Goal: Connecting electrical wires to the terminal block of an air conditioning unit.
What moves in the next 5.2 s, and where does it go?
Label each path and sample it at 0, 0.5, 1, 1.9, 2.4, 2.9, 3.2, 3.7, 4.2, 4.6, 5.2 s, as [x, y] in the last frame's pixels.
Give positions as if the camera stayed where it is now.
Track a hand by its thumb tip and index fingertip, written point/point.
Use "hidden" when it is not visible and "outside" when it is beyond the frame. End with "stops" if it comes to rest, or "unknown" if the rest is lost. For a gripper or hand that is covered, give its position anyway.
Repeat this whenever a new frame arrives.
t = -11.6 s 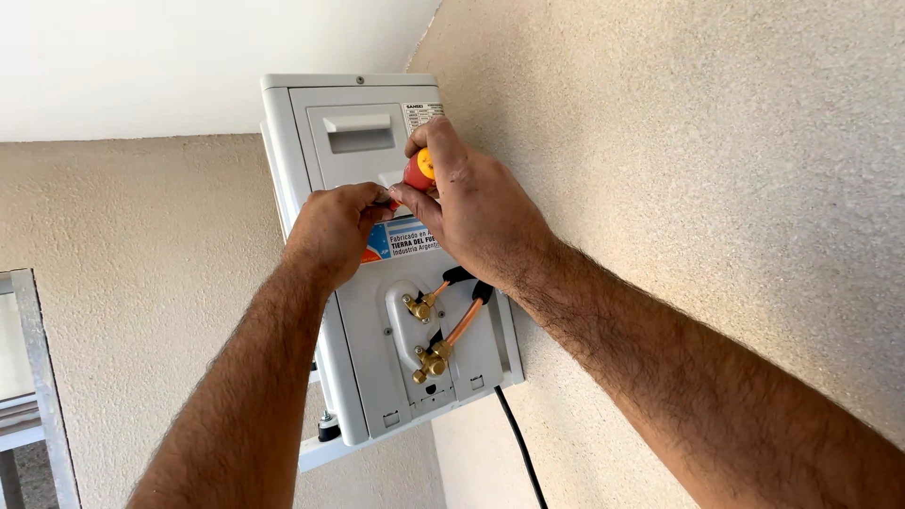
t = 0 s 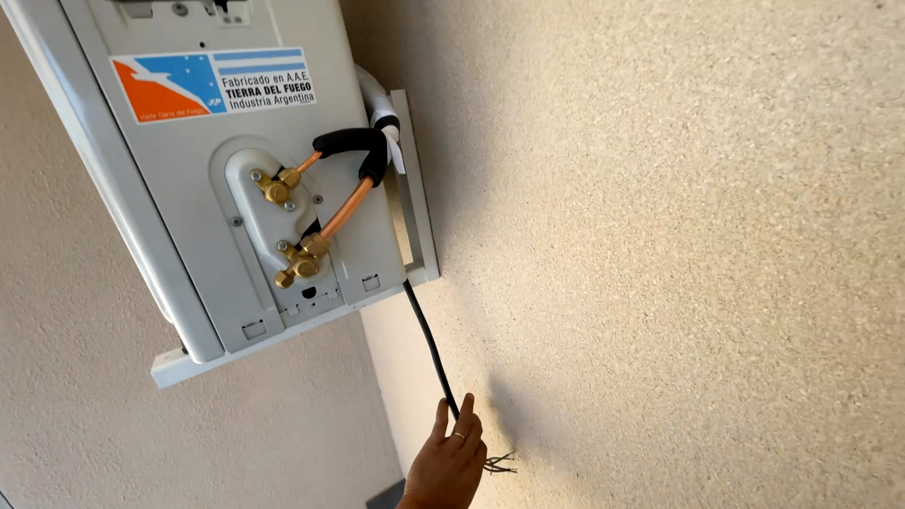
red and yellow screwdriver: hidden hidden [491, 507] [472, 219] [435, 304] [394, 217] [398, 227] [432, 261] [352, 137] [430, 320] [341, 69]
black multi-wire electrical cable: [440, 370] [405, 332] [418, 385] [433, 136] [397, 264] [363, 170] [395, 288] [357, 72] outside [233, 228] [263, 358]
left hand: [482, 458]/[472, 439] [445, 349]/[437, 340] [428, 431]/[438, 418] [471, 78]/[431, 97] [285, 221]/[263, 210] [350, 170]/[339, 145] [391, 184]/[376, 168] outside outside [31, 152]/[132, 91] outside/[109, 241]

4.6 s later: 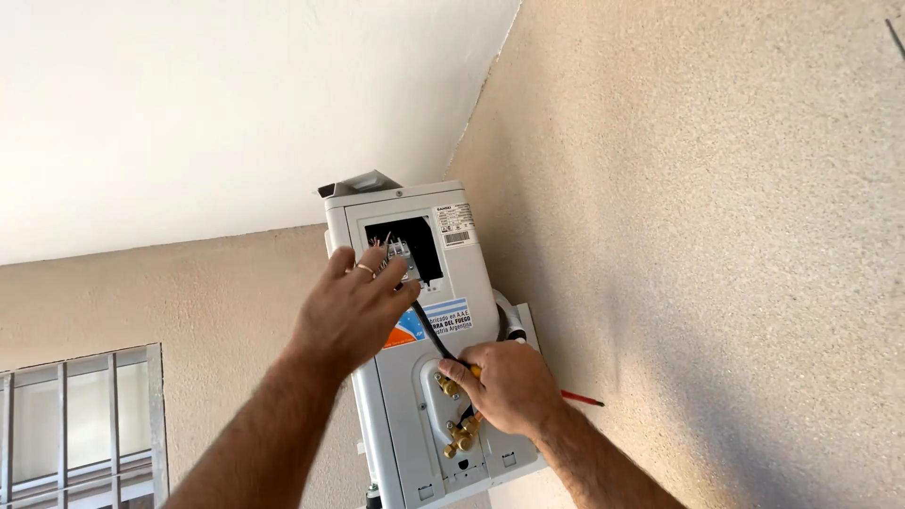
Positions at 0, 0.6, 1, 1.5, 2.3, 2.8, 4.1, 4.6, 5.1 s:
red and yellow screwdriver: [516, 383] [482, 277] [366, 211] [368, 223] [366, 213] [362, 211] [362, 228] [353, 223] [359, 214]
black multi-wire electrical cable: [433, 335] [438, 397] [426, 400] [423, 389] [423, 391] [421, 389] [447, 413] stops
left hand: [377, 307]/[409, 286] [354, 345]/[382, 341] [344, 362]/[367, 372] [344, 330]/[359, 339] [346, 329]/[362, 336] [345, 335]/[360, 341] [385, 360]/[399, 367] stops
right hand: [440, 360]/[458, 374] [459, 295]/[457, 253] [358, 202]/[363, 166] [352, 209]/[357, 174] [337, 197]/[359, 164] [340, 191]/[340, 150] [344, 205]/[342, 173] [339, 200]/[328, 179] [355, 211]/[349, 158]

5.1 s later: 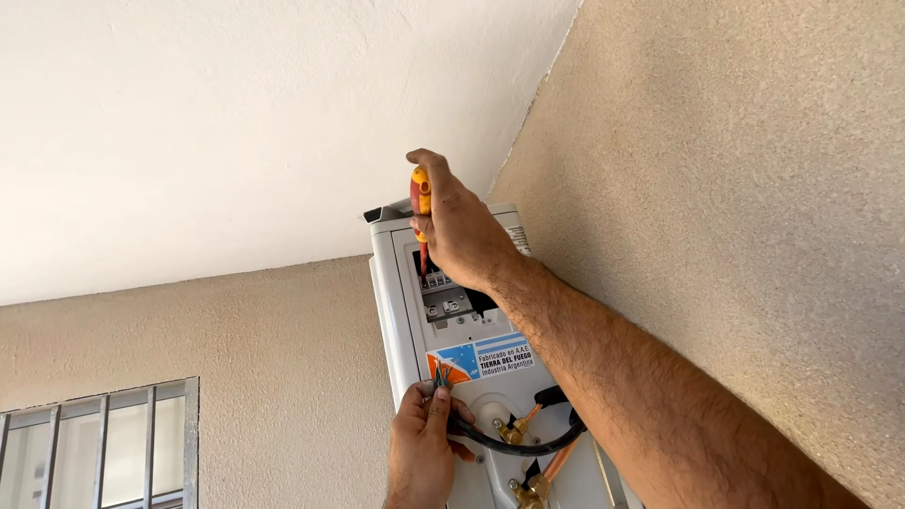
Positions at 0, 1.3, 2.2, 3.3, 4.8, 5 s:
red and yellow screwdriver: [421, 219] [421, 229] [425, 215] [414, 202] [435, 202] [427, 200]
right hand: [417, 215]/[413, 156] [388, 204]/[429, 176] [400, 188]/[400, 155] [388, 185]/[386, 151] [419, 189]/[426, 142] [402, 178]/[424, 142]

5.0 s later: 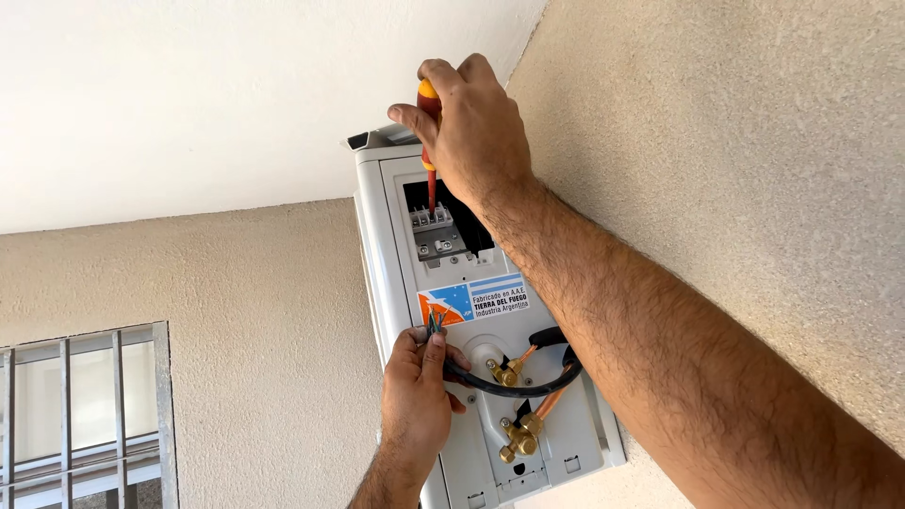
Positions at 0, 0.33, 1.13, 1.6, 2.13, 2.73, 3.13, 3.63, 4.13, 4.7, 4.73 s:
red and yellow screwdriver: [430, 141] [434, 140] [435, 141] [423, 151] [420, 137] [448, 135] [446, 140] [443, 139] [430, 144] [448, 145] [448, 143]
right hand: [402, 114]/[428, 72] [406, 111]/[402, 72] [414, 96]/[405, 67] [395, 109]/[389, 74] [404, 123]/[396, 57] [427, 142]/[431, 61] [419, 130]/[439, 66] [422, 100]/[443, 69] [414, 118]/[399, 77] [437, 94]/[429, 71] [433, 94]/[427, 69]

